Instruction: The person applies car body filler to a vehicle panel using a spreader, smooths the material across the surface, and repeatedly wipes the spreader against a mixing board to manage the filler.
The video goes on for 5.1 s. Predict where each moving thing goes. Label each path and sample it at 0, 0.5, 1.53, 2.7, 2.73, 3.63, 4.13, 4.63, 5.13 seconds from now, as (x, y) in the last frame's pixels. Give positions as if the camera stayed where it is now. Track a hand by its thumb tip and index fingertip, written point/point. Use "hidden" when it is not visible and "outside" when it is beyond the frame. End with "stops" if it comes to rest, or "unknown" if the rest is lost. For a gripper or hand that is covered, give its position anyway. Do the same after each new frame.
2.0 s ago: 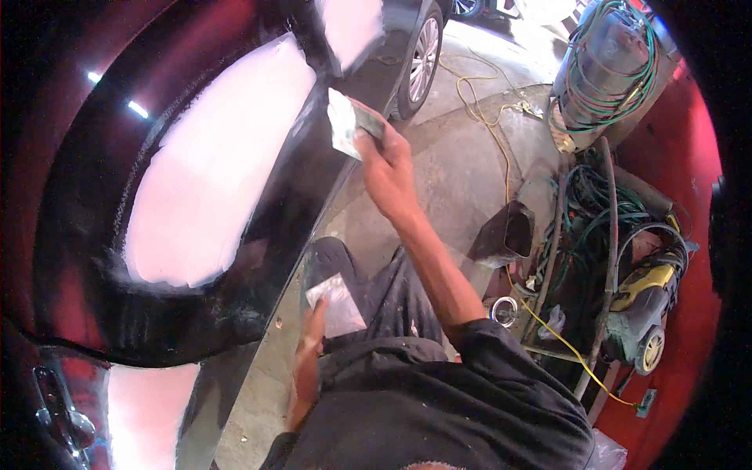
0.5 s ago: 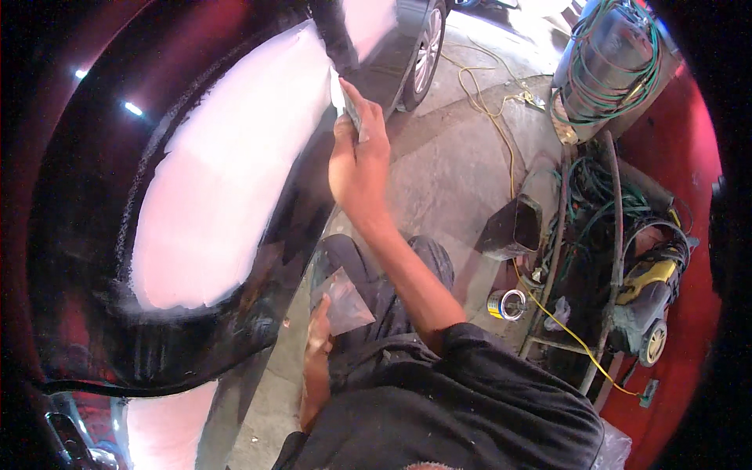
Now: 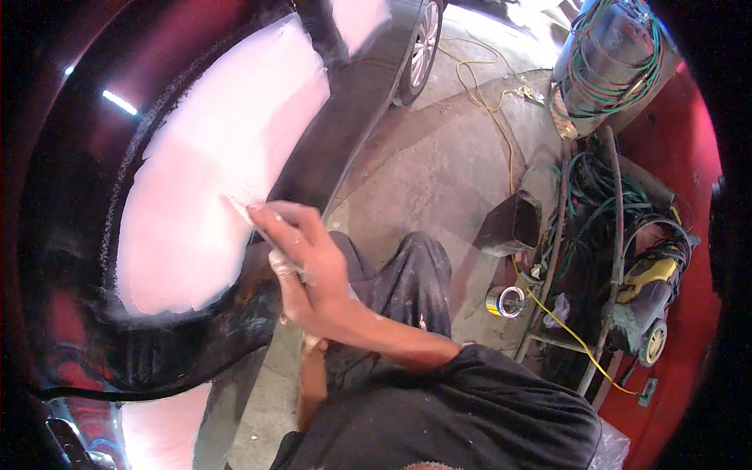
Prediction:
small dark filler spreader: (261, 227) (348, 79) (227, 327) (410, 243) (411, 240) (340, 38) (244, 213) (233, 328) (403, 235)
square metal mixing board: (339, 298) (339, 297) (336, 299) (343, 284) (345, 283) (343, 297) (338, 308) (336, 303) (345, 292)
left hand: (316, 298)/(325, 296) (319, 293)/(328, 289) (311, 304)/(322, 299) (311, 272)/(328, 257) (317, 271)/(332, 257) (329, 296)/(331, 291) (323, 296)/(333, 286) (315, 286)/(328, 276) (319, 287)/(333, 276)
right hand: (284, 247)/(262, 202) (350, 100)/(348, 64) (254, 339)/(212, 317) (422, 260)/(400, 239) (423, 257)/(404, 233) (355, 55)/(338, 14) (263, 233)/(228, 189) (261, 337)/(212, 330) (409, 249)/(406, 224)

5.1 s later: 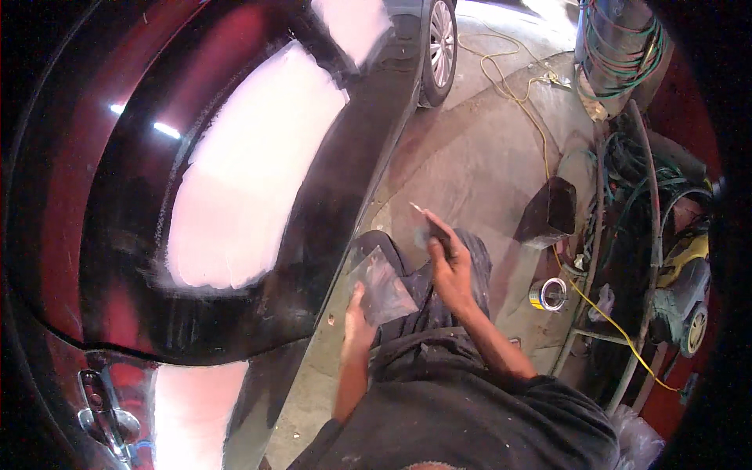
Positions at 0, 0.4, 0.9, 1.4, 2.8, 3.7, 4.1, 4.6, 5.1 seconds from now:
small dark filler spreader: (428, 227) (445, 247) (431, 244) (387, 251) (456, 255) (481, 233) (480, 181) (486, 209) (465, 213)
square metal mixing board: (382, 288) (374, 241) (427, 273) (392, 274) (414, 284) (433, 249) (444, 189) (470, 174) (451, 160)
left hand: (356, 283)/(371, 274) (368, 259)/(365, 228) (426, 290)/(435, 254) (367, 260)/(392, 251) (398, 295)/(397, 278) (400, 246)/(412, 238) (437, 206)/(435, 185) (467, 184)/(465, 173) (452, 168)/(449, 159)
right hand: (435, 240)/(429, 216) (455, 242)/(451, 235) (442, 254)/(429, 253) (417, 271)/(399, 253) (459, 261)/(455, 258) (486, 233)/(481, 233) (465, 186)/(460, 183) (477, 198)/(476, 195) (454, 205)/(448, 199)

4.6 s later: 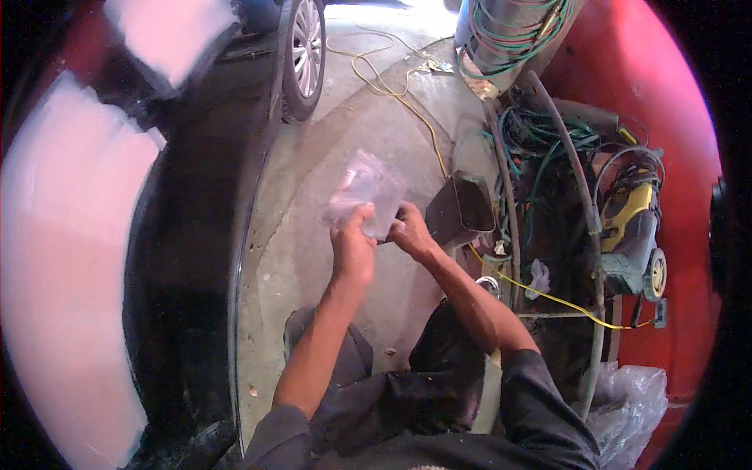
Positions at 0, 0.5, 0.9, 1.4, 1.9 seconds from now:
small dark filler spreader: (391, 229) (367, 240) (347, 249) (324, 259) (356, 209)
square metal mixing board: (365, 195) (338, 182) (306, 253) (262, 194) (284, 214)
left hand: (364, 210)/(359, 194) (342, 194)/(336, 182) (303, 296)/(286, 252) (264, 220)/(260, 193) (302, 224)/(295, 200)
right hand: (378, 218)/(376, 215) (351, 230)/(342, 224) (323, 286)/(322, 284) (339, 259)/(333, 257) (357, 200)/(351, 198)

